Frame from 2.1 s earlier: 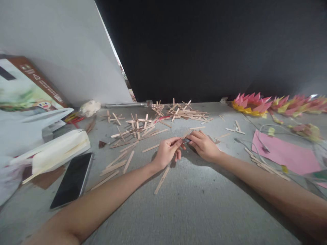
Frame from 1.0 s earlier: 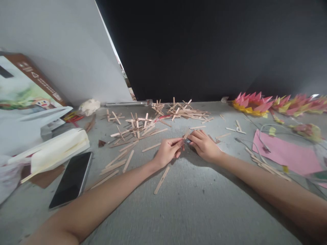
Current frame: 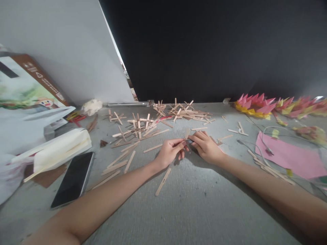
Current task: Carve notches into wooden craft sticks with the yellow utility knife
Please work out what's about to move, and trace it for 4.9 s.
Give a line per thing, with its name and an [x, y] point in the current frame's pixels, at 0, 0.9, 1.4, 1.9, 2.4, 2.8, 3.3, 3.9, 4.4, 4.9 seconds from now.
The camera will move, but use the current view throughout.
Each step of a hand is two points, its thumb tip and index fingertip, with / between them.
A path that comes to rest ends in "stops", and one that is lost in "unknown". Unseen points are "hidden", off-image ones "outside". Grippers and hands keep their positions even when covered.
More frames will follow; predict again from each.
left hand: [188, 142]/[188, 150] [189, 144]/[186, 153] [188, 142]/[186, 152] [188, 142]/[186, 152] [188, 142]/[185, 153] [187, 141]/[186, 153] [189, 143]/[185, 155] [190, 145]/[186, 157] [189, 144]/[188, 153] [189, 145]/[184, 140]

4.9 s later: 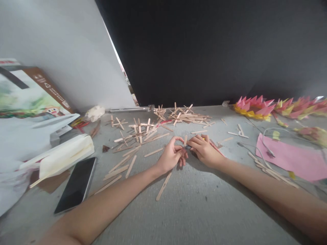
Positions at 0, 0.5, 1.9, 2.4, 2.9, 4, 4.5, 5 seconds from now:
left hand: [189, 148]/[184, 143] [190, 150]/[184, 136] [190, 153]/[190, 142] [191, 151]/[188, 139] [191, 151]/[187, 139] [188, 150]/[186, 138] [187, 151]/[187, 139] [186, 154]/[190, 140]

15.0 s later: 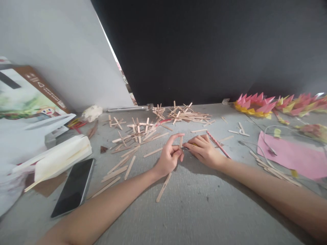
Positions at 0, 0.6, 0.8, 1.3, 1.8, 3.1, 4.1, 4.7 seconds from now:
right hand: [191, 149]/[183, 148] [191, 149]/[183, 147] [190, 150]/[183, 147] [190, 150]/[183, 148] [190, 148]/[183, 147] [194, 147]/[185, 147] [195, 146]/[186, 148] [197, 146]/[186, 147]

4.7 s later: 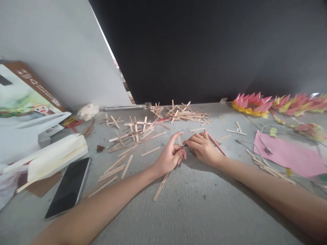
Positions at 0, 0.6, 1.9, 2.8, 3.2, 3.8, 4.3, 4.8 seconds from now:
right hand: [195, 145]/[184, 146] [192, 146]/[183, 149] [189, 146]/[182, 145] stops

